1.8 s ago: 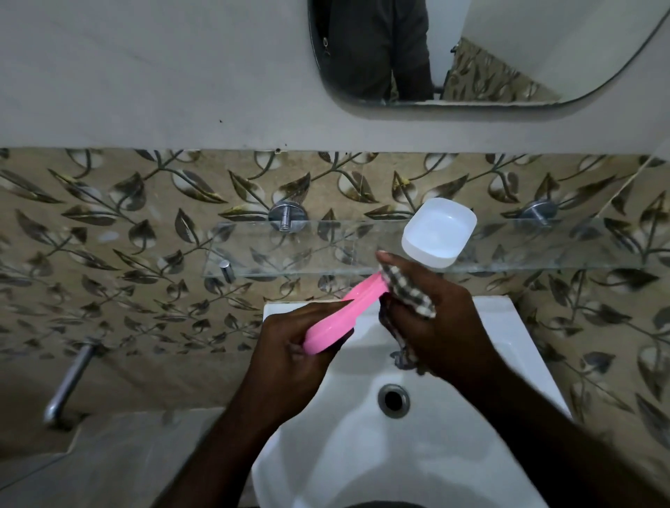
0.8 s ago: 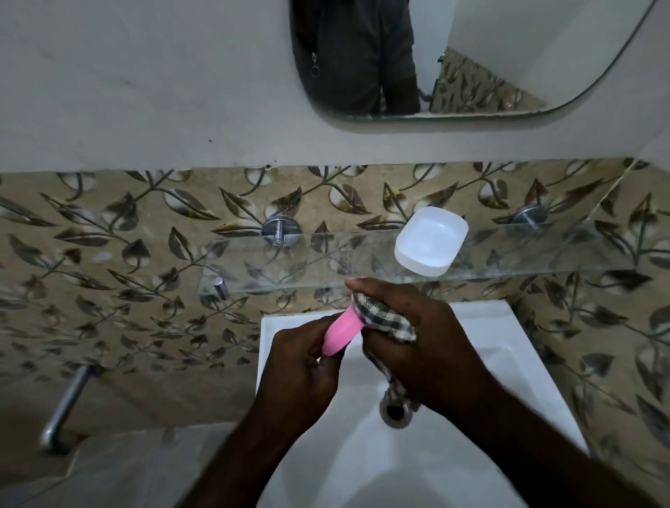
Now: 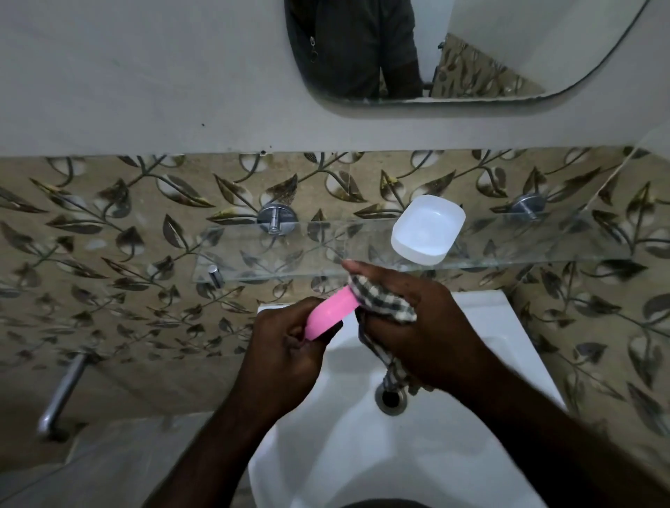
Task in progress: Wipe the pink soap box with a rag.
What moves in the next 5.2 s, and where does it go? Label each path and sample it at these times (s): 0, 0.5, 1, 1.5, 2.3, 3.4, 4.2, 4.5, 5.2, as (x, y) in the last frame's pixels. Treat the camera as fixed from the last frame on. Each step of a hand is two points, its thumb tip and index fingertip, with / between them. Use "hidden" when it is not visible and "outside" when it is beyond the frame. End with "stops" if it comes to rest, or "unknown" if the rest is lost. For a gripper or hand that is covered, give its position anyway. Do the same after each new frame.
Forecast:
pink soap box base: (333, 312) (329, 309) (327, 295) (325, 303) (325, 298) (339, 265) (346, 298) (339, 292) (338, 286)
checkered rag: (381, 312) (387, 338) (386, 349) (399, 331) (329, 371) (370, 338) (384, 276) (372, 350) (355, 326)
left hand: (341, 317)/(331, 331) (346, 324)/(344, 312) (353, 291)/(268, 230) (278, 256)/(344, 258) (278, 260)/(349, 276) (304, 241)/(363, 238) (312, 245)/(359, 255) (311, 251)/(351, 259) (314, 230)/(348, 241)
right hand: (369, 310)/(346, 256) (364, 319)/(347, 272) (364, 324)/(354, 303) (381, 305)/(375, 277) (346, 369)/(302, 357) (350, 297)/(336, 300) (372, 285)/(372, 269) (356, 304)/(348, 317) (372, 336)/(346, 312)

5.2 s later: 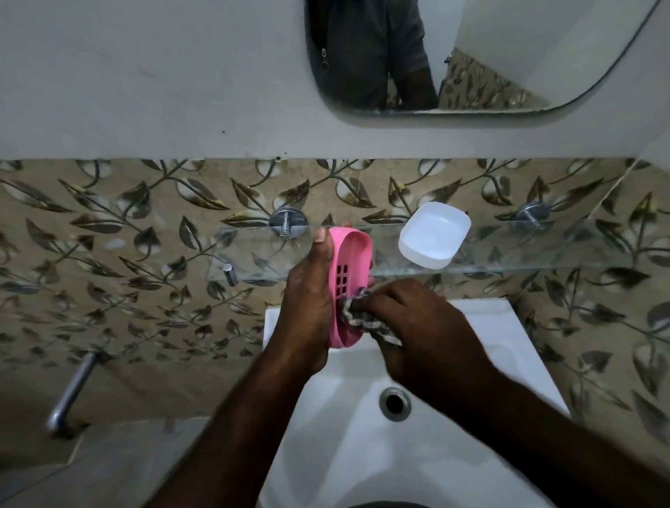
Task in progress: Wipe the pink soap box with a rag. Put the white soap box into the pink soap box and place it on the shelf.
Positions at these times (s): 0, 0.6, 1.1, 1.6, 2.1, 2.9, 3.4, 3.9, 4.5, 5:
pink soap box base: (349, 285) (349, 283) (365, 270) (359, 265) (344, 265) (357, 276) (361, 279) (344, 280) (403, 263) (402, 241)
white soap box lid: (434, 236) (434, 236) (434, 236) (434, 232) (431, 233) (379, 260) (375, 267) (361, 260) (410, 244) (410, 223)
checkered rag: (366, 319) (444, 306) (542, 239) (507, 230) stops
left hand: (328, 230)/(358, 243) (308, 244)/(361, 245) (329, 231)/(374, 234) (316, 225)/(376, 233) (299, 230)/(365, 234) (344, 237)/(389, 235) (354, 235)/(383, 228) (320, 225)/(376, 227) (356, 333)/(374, 303) (366, 298)/(373, 256)
right hand: (380, 335)/(355, 311) (430, 290)/(415, 280) (528, 225)/(534, 213) (441, 241)/(454, 209) (436, 248)/(431, 225) (353, 273)/(388, 212) (377, 264)/(394, 216) (348, 283)/(360, 227) (402, 289)/(395, 226) (398, 263)/(403, 203)

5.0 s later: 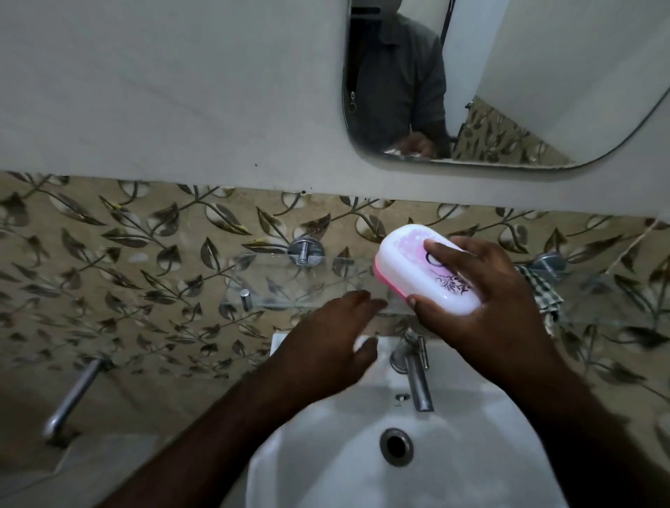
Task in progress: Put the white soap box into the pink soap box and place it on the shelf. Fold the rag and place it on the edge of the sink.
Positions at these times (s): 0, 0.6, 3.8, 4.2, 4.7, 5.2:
pink soap box base: (419, 285) (357, 303) (351, 283) stops
white soap box lid: (428, 269) (356, 289) (352, 271) stops
checkered rag: (540, 293) (540, 293) (520, 453) (538, 416) (590, 406) (612, 416)
left hand: (378, 337)/(388, 295) (346, 269)/(348, 264) (473, 400)/(474, 415) (495, 388)/(482, 400) (491, 370)/(488, 375) (545, 411)/(514, 399)
right hand: (413, 306)/(422, 248) (342, 342)/(362, 272) (505, 383)/(453, 397) (503, 407)/(511, 400) (541, 402)/(532, 398) (516, 394)/(527, 385)

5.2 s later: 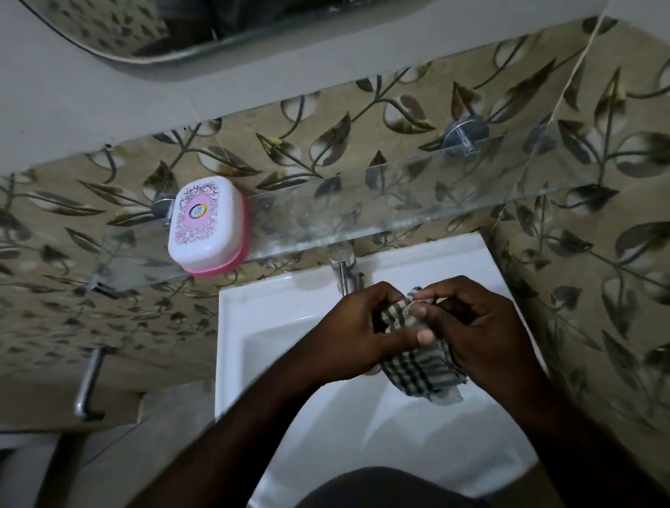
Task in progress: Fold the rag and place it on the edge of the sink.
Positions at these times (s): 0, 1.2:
checkered rag: (421, 354) (467, 262)
left hand: (430, 328)/(409, 317) (446, 293)/(415, 268)
right hand: (414, 309)/(416, 301) (438, 265)/(462, 253)

